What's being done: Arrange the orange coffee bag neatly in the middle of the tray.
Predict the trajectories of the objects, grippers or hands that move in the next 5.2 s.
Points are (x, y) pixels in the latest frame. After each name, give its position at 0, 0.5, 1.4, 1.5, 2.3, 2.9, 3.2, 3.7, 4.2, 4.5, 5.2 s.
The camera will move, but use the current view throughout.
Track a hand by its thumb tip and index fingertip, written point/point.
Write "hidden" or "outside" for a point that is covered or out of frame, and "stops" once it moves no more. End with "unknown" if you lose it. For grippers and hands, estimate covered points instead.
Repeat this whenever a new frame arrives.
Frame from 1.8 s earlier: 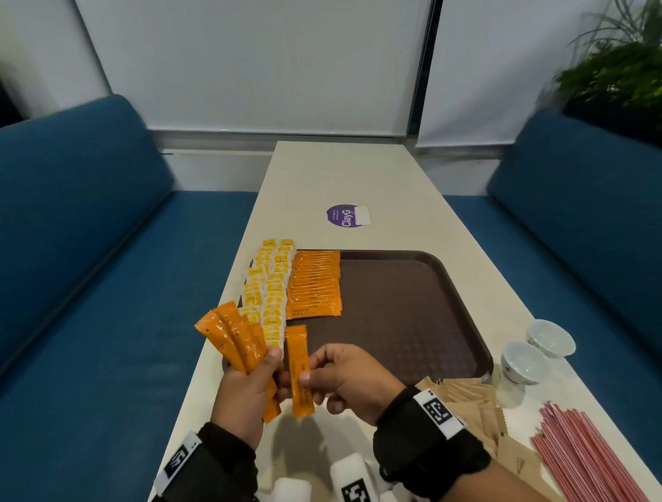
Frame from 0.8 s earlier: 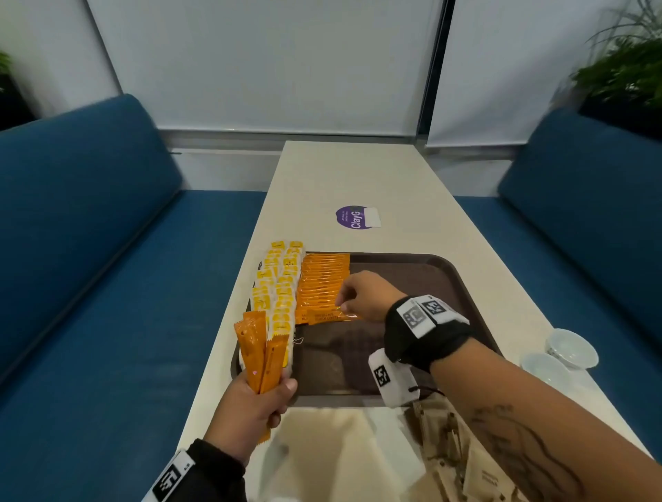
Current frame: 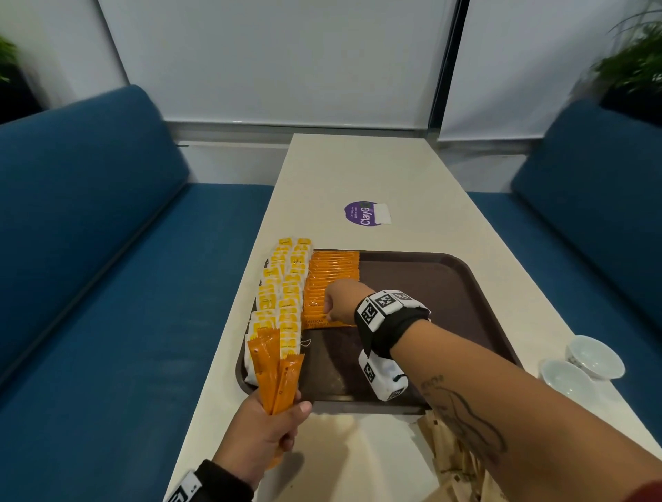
bunch of orange coffee sachets: (274, 375) (280, 371) (294, 361) (293, 357) (270, 374) (275, 373) (280, 374) (287, 373) (296, 372) (301, 380) (254, 359)
orange coffee sachet: hidden (297, 384) (347, 389) (346, 380) (332, 335) (329, 331) (328, 334) (328, 330) (336, 335) stops
orange coffee sachet: hidden hidden hidden hidden (286, 406) (290, 408) (293, 411) (297, 416) (313, 407) (328, 397) (347, 313)
left hand: (304, 401)/(300, 403) (306, 380)/(309, 398) (333, 389)/(321, 394) (333, 384)/(321, 387) (286, 373)/(304, 404) (293, 375)/(309, 406) (300, 376)/(313, 408) (303, 379)/(318, 403) (312, 374)/(327, 380) (317, 388)/(322, 377) (277, 369)/(285, 377)
right hand: (327, 315)/(330, 312) (312, 298)/(325, 303) (381, 377)/(374, 353) (355, 385)/(354, 373) (331, 327)/(332, 324) (329, 324)/(337, 315) (324, 333)/(334, 320) (318, 319)/(333, 311) (312, 372)/(321, 369) (326, 367)/(337, 363) (348, 309)/(348, 309)

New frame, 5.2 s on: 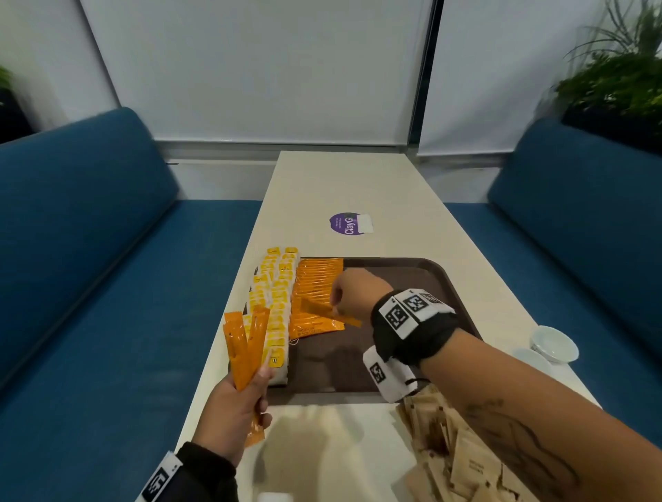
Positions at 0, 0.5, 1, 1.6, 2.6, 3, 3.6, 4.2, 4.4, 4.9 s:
bunch of orange coffee sachets: (246, 354) (250, 358) (262, 357) (282, 369) (290, 379) (274, 375) (252, 376) stops
orange coffee sachet: (331, 313) (314, 338) (312, 337) hidden (323, 341) (323, 341) hidden hidden hidden hidden
orange coffee sachet: hidden hidden hidden hidden (339, 367) (340, 301) (316, 336) stops
orange coffee sachet: hidden hidden hidden (298, 346) (338, 374) stops
left hand: (267, 363)/(275, 370) (263, 361)/(274, 381) (272, 363)/(286, 384) (290, 359)/(308, 375) (316, 389)/(315, 382) (294, 376)/(297, 378) (272, 378)/(276, 380) stops
right hand: (332, 308)/(332, 308) (316, 329)/(323, 323) (312, 328)/(320, 321) (285, 332)/(288, 326) (345, 363)/(352, 333) (343, 312)/(335, 310) (323, 340)/(319, 322) (320, 330)/(322, 315) (322, 329)/(325, 319) (319, 330)/(330, 300)

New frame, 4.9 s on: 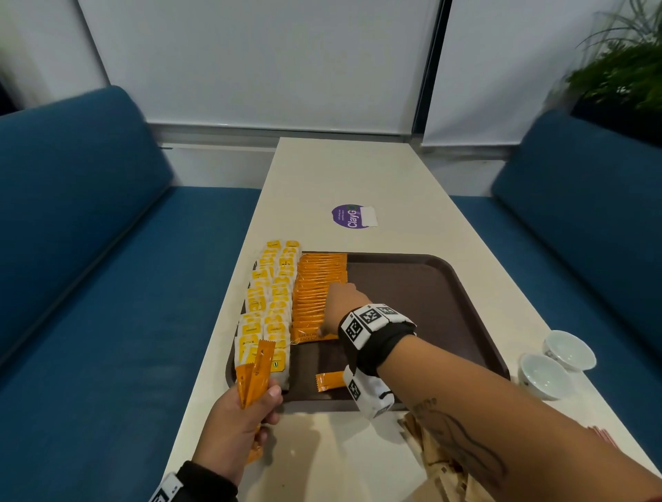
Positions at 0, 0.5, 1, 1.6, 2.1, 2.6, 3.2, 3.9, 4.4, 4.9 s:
bunch of orange coffee sachets: (254, 380) (255, 379) (264, 377) (263, 364) (265, 365) (249, 369) (250, 373) (248, 375) (250, 375) (243, 372)
orange coffee sachet: (337, 380) (337, 380) (344, 380) (329, 357) (334, 365) (331, 343) (321, 350) stops
left hand: (277, 385)/(282, 388) (277, 382)/(282, 385) (286, 379)/(289, 383) (285, 358)/(295, 361) (292, 369)/(293, 372) (265, 367)/(277, 364) (268, 371)/(278, 370) (265, 372)/(274, 371) stops
right hand: (322, 330)/(333, 298) (317, 330)/(334, 297) (353, 384)/(357, 364) (329, 358)/(335, 358) (358, 337)/(341, 336) (333, 337)/(335, 332) (320, 344)/(325, 330) (322, 323)/(319, 319) (317, 326)/(320, 324) (310, 348)/(329, 335)

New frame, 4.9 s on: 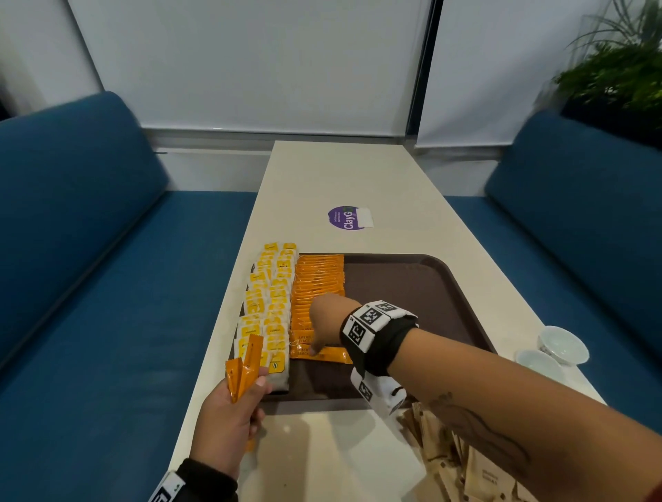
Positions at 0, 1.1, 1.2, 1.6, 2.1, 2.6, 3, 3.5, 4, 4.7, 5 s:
bunch of orange coffee sachets: (243, 374) (254, 375) (254, 374) (279, 372) hidden hidden hidden hidden hidden hidden hidden
orange coffee sachet: (320, 353) (313, 342) (312, 341) (319, 351) (319, 351) (319, 351) hidden hidden hidden hidden hidden
orange coffee sachet: hidden hidden hidden (294, 350) (337, 373) (330, 356) (322, 349) (314, 349) (313, 349) (314, 355) (314, 355)
orange coffee sachet: hidden hidden hidden (273, 379) (278, 390) (282, 390) (259, 406) (249, 408) (266, 412) (275, 382) (290, 364)
left hand: (262, 373)/(272, 368) (269, 374)/(280, 373) (266, 372)/(281, 373) (289, 369)/(301, 385) (308, 389)/(306, 391) (317, 391)/(311, 393) (283, 383)/(291, 377) (271, 386)/(280, 381) (279, 383)/(296, 382) (274, 372)/(282, 361) (291, 378)/(287, 355)
right hand: (309, 349)/(328, 336) (319, 331)/(324, 332) (320, 328)/(324, 329) (280, 315)/(294, 324) (355, 371)/(354, 349) (330, 356)/(336, 351) (332, 334)/(333, 337) (315, 338)/(319, 337) (314, 335)/(317, 338) (286, 351)/(296, 343) (321, 366)/(320, 368)

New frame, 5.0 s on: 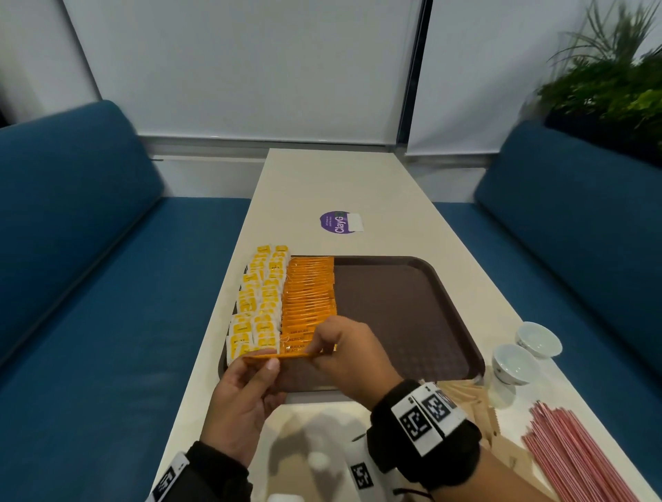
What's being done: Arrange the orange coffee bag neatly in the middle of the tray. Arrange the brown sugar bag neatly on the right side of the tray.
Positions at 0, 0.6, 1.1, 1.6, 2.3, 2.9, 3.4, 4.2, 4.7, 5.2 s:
orange coffee sachet: (279, 355) (315, 370) (300, 364) (310, 355) (306, 355) (308, 355) (304, 350) (309, 354) stops
pile of brown sugar packets: (476, 430) (476, 430) (476, 430) (476, 430) (476, 430) (476, 430) (476, 430) (476, 430) outside (474, 479)
left hand: (279, 365)/(276, 348) (295, 380)/(295, 360) (279, 373)/(290, 363) (274, 390)/(278, 369) (277, 391)/(279, 367) (278, 391)/(279, 368) (278, 390)/(280, 367) (293, 403)/(295, 378) (439, 494)/(422, 406) (460, 491)/(428, 382)
right hand: (309, 358)/(307, 359) (354, 340)/(338, 322) (310, 355)/(314, 351) (307, 357)/(318, 342) (302, 354)/(310, 334) (311, 355)/(313, 319) (302, 358)/(310, 339) (329, 311)/(345, 304) (487, 436)/(499, 405) (477, 488)/(462, 396)

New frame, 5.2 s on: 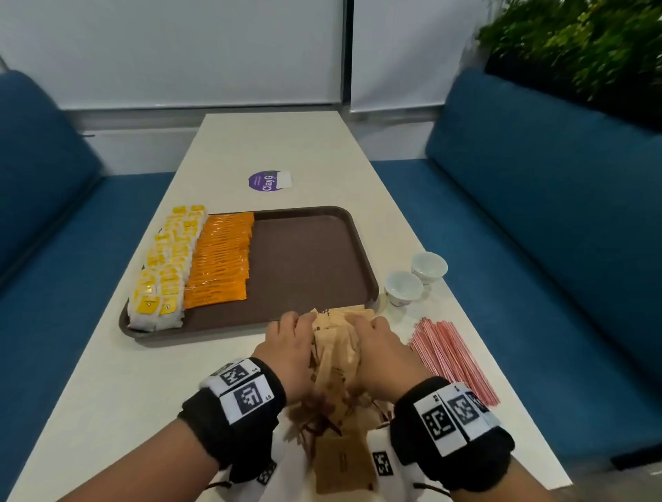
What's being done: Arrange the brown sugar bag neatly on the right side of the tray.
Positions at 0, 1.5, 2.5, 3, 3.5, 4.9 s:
pile of brown sugar packets: (337, 378) (310, 379) stops
bunch of brown sugar packets: hidden (274, 299) (265, 283) (252, 291) (230, 289) (213, 281)
left hand: (333, 392)/(315, 308) (279, 305)/(262, 269) (265, 306)/(248, 262) (257, 288)/(258, 274) (221, 296)/(242, 276) (206, 283)/(218, 271)
right hand: (346, 387)/(343, 316) (284, 344)/(297, 305) (297, 279)/(289, 270) (253, 277)/(254, 283) (256, 254)/(254, 271) (249, 236)/(247, 251)

